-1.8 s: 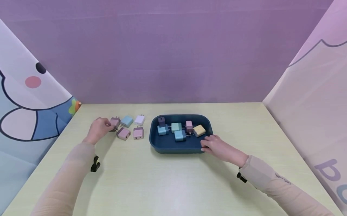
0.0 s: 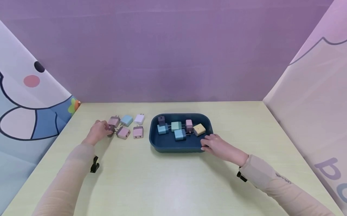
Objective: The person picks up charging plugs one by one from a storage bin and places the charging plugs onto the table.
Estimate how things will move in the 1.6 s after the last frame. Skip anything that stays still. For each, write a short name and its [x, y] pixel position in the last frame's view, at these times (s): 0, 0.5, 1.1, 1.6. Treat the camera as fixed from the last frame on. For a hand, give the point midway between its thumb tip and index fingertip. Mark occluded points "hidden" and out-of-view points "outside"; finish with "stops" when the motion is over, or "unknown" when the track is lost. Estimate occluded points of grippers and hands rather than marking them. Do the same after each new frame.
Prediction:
left hand: [108, 131] [110, 129] [125, 121] unknown

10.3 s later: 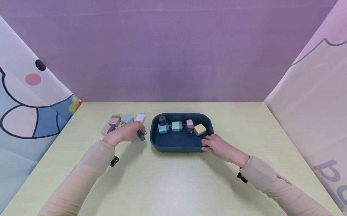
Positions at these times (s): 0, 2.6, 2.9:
left hand: [141, 138] [144, 132] [149, 124]

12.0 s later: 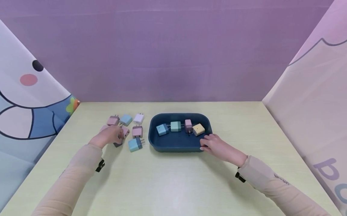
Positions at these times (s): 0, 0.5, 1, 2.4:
left hand: [120, 140] [125, 133] [135, 127] [159, 123]

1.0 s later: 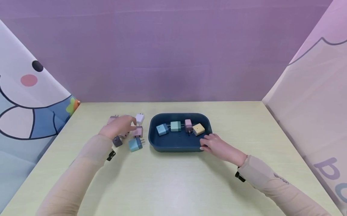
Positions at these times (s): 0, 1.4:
left hand: [135, 127] [159, 123]

